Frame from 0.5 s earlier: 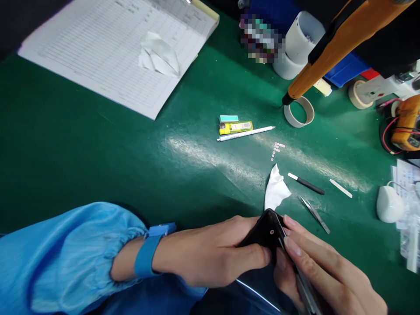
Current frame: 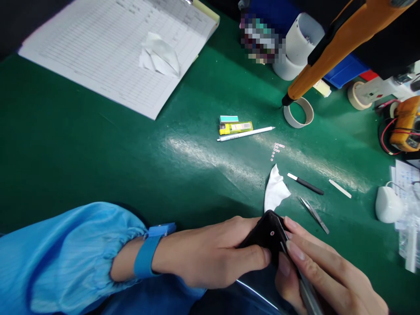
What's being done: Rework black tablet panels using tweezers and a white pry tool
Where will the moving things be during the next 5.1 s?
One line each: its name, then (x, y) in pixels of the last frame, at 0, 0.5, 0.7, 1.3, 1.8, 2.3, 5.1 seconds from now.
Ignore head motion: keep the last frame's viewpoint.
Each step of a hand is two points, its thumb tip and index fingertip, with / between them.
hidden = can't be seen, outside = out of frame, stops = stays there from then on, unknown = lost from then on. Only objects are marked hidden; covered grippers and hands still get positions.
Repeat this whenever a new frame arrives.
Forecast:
black tablet panel: (264, 255) (264, 256) (264, 256) (264, 256) (264, 255) (263, 255) (271, 268)
left hand: (281, 264)/(271, 259) (279, 261)/(268, 259) (278, 265)/(266, 259) (278, 265)/(267, 263) (276, 260)/(265, 260) (277, 262)/(265, 262) (272, 276)/(273, 277)
right hand: (264, 269)/(264, 241) (295, 284)/(293, 246) (296, 281)/(290, 245) (267, 267)/(267, 237) (297, 290)/(291, 249) (295, 286)/(287, 246) unknown

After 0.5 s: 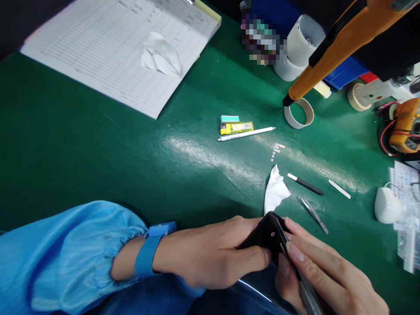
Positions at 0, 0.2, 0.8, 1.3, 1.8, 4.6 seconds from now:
black tablet panel: (264, 255) (264, 256) (264, 255) (264, 255) (264, 255) (271, 268)
left hand: (280, 261)/(268, 258) (278, 264)/(266, 259) (278, 265)/(267, 263) (276, 259)/(266, 260) (277, 261)/(265, 261) (272, 275)/(273, 276)
right hand: (295, 284)/(293, 246) (295, 280)/(290, 244) (267, 266)/(267, 236) (296, 289)/(291, 248) (295, 285)/(288, 245) unknown

